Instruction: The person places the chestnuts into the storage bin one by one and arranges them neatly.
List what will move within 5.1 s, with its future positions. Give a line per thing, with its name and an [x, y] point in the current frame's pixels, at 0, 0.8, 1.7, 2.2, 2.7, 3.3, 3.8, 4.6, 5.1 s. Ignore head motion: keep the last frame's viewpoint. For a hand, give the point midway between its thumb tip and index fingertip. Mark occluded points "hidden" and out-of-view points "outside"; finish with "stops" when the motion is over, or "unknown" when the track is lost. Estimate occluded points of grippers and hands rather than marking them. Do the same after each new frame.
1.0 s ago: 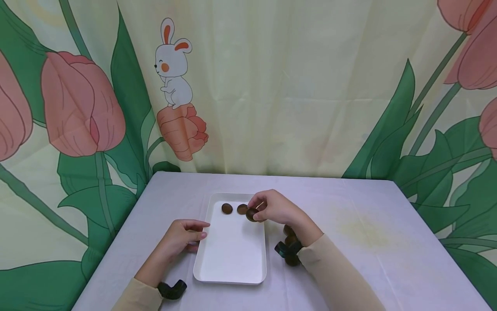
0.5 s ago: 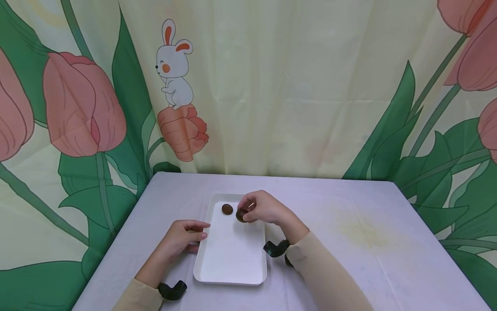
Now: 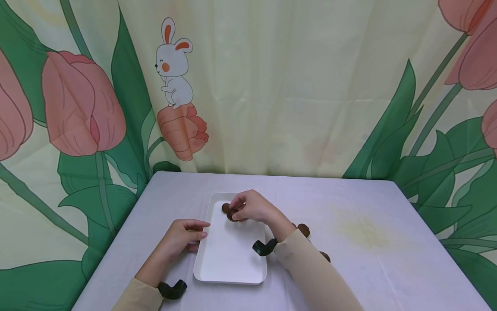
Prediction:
right hand: [234, 216] [227, 218] [227, 218] [229, 217] [235, 211] [246, 206] [256, 205] [282, 211] [298, 220]

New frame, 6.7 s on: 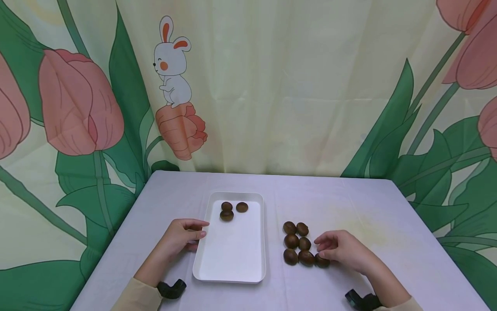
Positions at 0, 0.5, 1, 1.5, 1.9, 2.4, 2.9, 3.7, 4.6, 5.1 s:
brown chestnut: [322, 260] [321, 258] [321, 258] [320, 254] [317, 244] [302, 232] [284, 221] [259, 213] [240, 211] [240, 214]
right hand: [320, 253] [320, 257] [321, 258] [322, 254] [318, 245] [304, 231] [285, 220] [260, 212] [241, 211] [240, 215]

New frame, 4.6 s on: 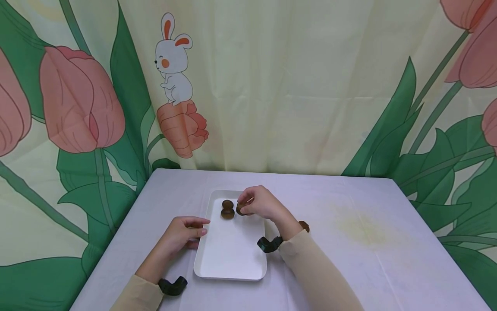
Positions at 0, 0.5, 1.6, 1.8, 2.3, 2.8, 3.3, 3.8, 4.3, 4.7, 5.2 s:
right hand: [242, 209] [241, 213] [242, 214] [243, 213] [246, 210] [246, 208] [250, 204] [256, 202] [269, 203] [280, 206] [291, 212]

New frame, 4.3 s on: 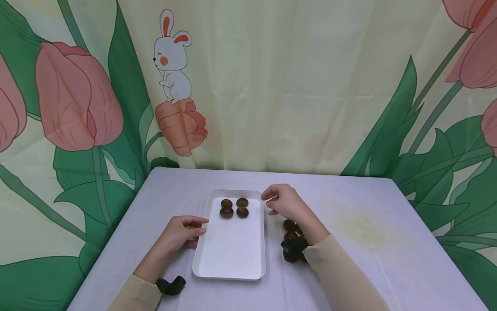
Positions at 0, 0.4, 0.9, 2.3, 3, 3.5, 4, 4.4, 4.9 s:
brown chestnut: [302, 227] [302, 227] [302, 227] [302, 227] [303, 226] [302, 222] [297, 219] [289, 216] [273, 213]
right hand: [268, 202] [279, 205] [291, 212] [304, 228] [306, 226] [304, 223] [299, 219] [291, 217] [276, 214]

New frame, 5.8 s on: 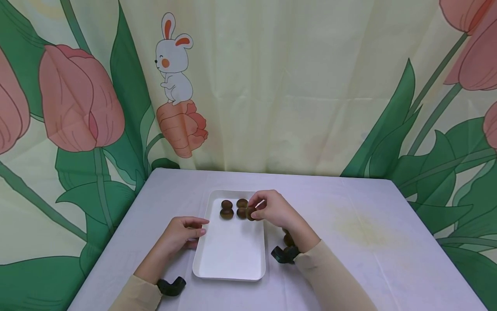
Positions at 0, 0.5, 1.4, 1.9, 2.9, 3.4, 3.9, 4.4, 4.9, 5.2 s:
brown chestnut: [252, 213] [237, 217] [229, 227] [227, 226] stops
right hand: [252, 214] [237, 217] [229, 228] [226, 226] [228, 220] [231, 217] [242, 213] [257, 212] [275, 212] [285, 216]

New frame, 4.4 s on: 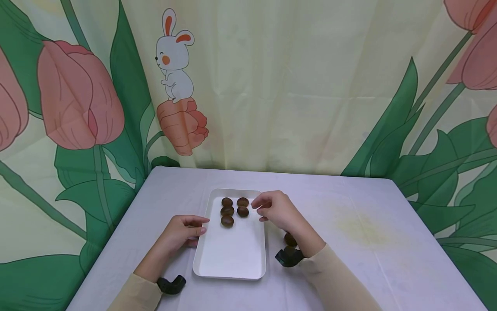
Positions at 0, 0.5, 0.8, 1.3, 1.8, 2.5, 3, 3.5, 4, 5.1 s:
brown chestnut: [304, 243] [304, 243] [304, 243] [304, 243] [304, 243] [305, 242] [307, 238] [307, 236] [305, 230] [271, 221]
right hand: [257, 211] [276, 212] [286, 216] [299, 222] [308, 234] [307, 242] [308, 239] [309, 238] [306, 232] [272, 222]

